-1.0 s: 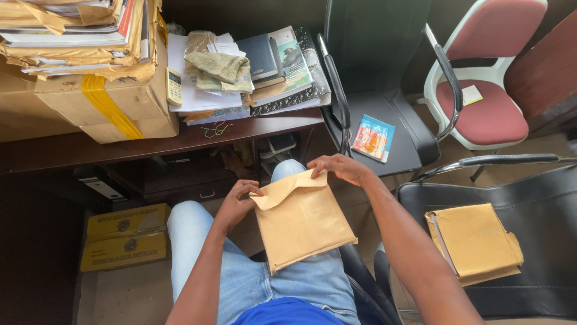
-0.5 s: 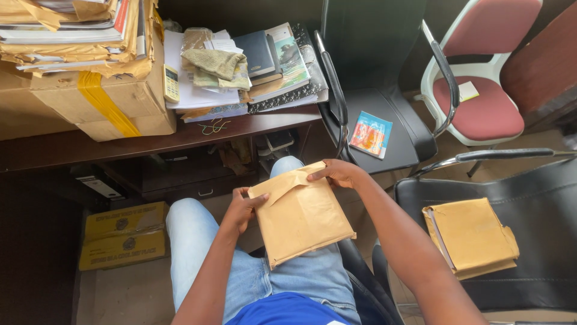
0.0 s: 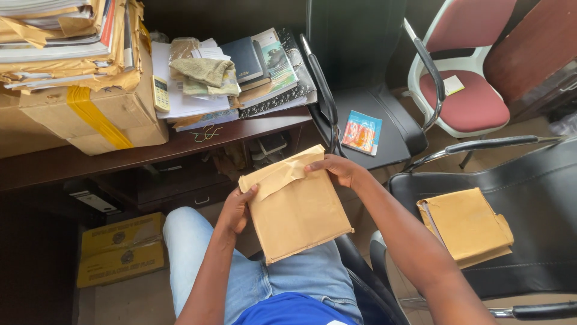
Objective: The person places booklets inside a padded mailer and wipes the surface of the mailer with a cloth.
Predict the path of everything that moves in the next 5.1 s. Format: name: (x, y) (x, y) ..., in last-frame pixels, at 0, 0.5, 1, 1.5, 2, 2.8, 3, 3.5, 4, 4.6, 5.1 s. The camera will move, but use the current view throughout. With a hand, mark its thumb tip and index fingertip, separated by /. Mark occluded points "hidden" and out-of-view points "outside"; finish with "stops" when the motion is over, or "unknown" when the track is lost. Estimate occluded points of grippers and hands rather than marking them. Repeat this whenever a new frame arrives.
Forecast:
left hand: (255, 186)/(259, 183) (279, 186)/(260, 148) (272, 186)/(269, 170) (269, 198)/(263, 174) (257, 170)/(257, 162) (260, 175)/(256, 174) (259, 175)/(256, 171) (285, 171)/(281, 169) (294, 164)/(291, 166) (276, 174)/(270, 175) (259, 178)/(265, 183)
right hand: (308, 170)/(302, 168) (323, 182)/(316, 168) (318, 183)/(313, 174) (322, 163)/(318, 154) (316, 160)/(310, 155) (311, 158)/(314, 159) (310, 161)/(314, 156) (304, 162)/(304, 162) (307, 156)/(312, 166) (309, 163)/(312, 164) (305, 164)/(304, 170)

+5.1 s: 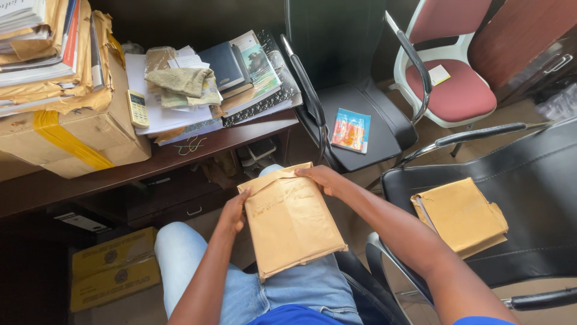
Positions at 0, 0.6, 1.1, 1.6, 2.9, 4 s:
brown padded mailer: (290, 221) (297, 207) (372, 161) (478, 188) (455, 215) (453, 214)
left hand: (248, 188)/(256, 192) (251, 165)/(259, 167) (326, 102)/(329, 108) (454, 124)/(452, 125) (443, 202)/(445, 187) (426, 191)/(434, 182)
right hand: (294, 171)/(293, 177) (314, 155)/(316, 154) (422, 109)/(427, 111) (554, 154)/(557, 162) (494, 218)/(495, 222) (474, 212)/(493, 213)

